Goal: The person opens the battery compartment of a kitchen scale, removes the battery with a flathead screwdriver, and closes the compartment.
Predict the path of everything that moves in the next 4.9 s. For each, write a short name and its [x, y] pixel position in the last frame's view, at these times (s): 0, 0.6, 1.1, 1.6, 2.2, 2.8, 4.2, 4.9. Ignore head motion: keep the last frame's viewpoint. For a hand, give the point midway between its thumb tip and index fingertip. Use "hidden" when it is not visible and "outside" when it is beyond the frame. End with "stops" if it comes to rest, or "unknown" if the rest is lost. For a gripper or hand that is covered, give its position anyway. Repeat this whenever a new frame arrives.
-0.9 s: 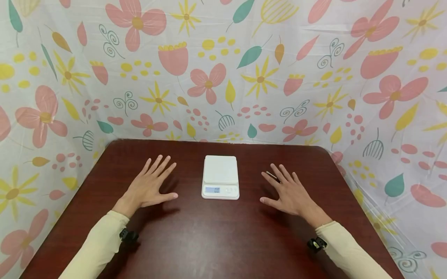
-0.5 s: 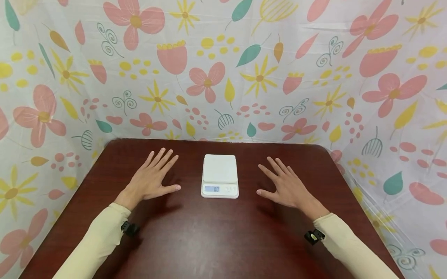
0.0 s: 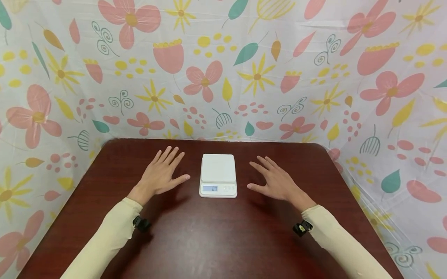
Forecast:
left hand: [193, 165] [201, 164] [206, 165] [210, 168] stops
right hand: [256, 174] [248, 170] [244, 169] [242, 171] [242, 175] [242, 177] [243, 172] [245, 170]

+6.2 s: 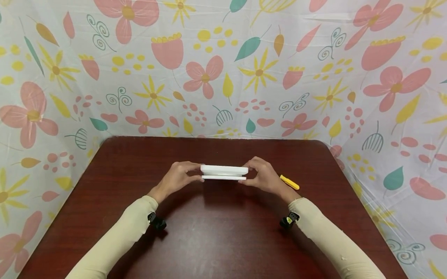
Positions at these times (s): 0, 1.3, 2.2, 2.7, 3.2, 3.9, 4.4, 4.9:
white kitchen scale: [224, 172] [223, 181] [223, 184] stops
left hand: [211, 173] [211, 177] [210, 179] [211, 178] [210, 179] [209, 179] [203, 169] [208, 155]
right hand: [248, 177] [247, 179] [247, 180] [246, 181] [246, 181] [248, 183] [253, 185] [254, 186]

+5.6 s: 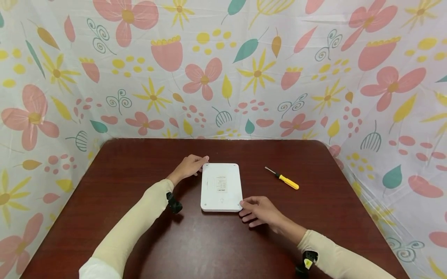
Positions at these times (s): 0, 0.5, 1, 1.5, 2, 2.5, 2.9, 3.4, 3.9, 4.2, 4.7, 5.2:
small white battery cover: [210, 185] [211, 185] [210, 185] [209, 185] [209, 187] [217, 186] stops
left hand: [216, 160] [216, 164] [216, 164] [212, 164] [204, 167] [204, 178] [204, 186] [204, 191] [204, 193] [205, 193] [203, 184] [205, 179]
right hand: [247, 202] [247, 206] [246, 206] [247, 203] [252, 191] [257, 173] [253, 166] [249, 164] [248, 164] [248, 165] [248, 165] [252, 164]

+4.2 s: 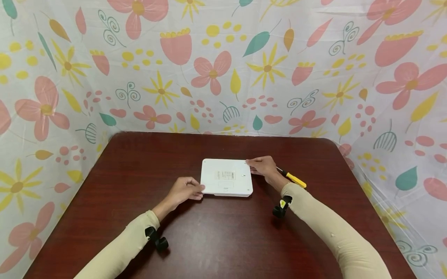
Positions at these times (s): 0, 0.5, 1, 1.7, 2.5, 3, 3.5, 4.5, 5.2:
small white battery cover: [226, 184] [226, 185] [226, 184] [226, 184] [226, 184] [225, 185] [225, 184] [238, 175] [274, 158]
left hand: [211, 189] [209, 180] [211, 175] stops
right hand: [255, 162] [255, 162] [260, 161] [241, 184] [232, 189] [233, 189] [234, 189] [242, 171] [286, 156]

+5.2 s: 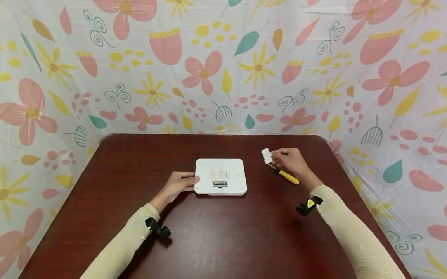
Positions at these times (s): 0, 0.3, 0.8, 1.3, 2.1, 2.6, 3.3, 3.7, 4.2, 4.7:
yellow-handled screwdriver: [282, 173] [282, 173] [282, 173] [282, 173] [282, 173] [282, 172] [281, 169] [270, 165] [251, 168] [243, 173]
small white battery cover: [267, 156] [282, 155] [289, 160] [286, 165] stops
right hand: [278, 154] [293, 154] [300, 159] [300, 163] [292, 168] [290, 176] [290, 173] [280, 168] [261, 172] [255, 177]

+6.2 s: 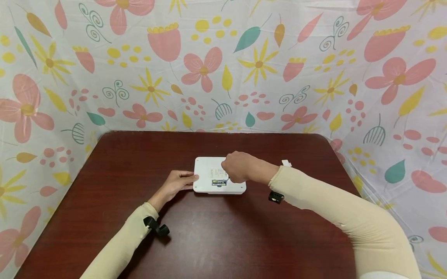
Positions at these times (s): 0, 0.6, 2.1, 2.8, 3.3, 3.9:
yellow-handled screwdriver: [229, 177] [234, 175] [243, 175] stops
right hand: [240, 174] [245, 175] [255, 178] stops

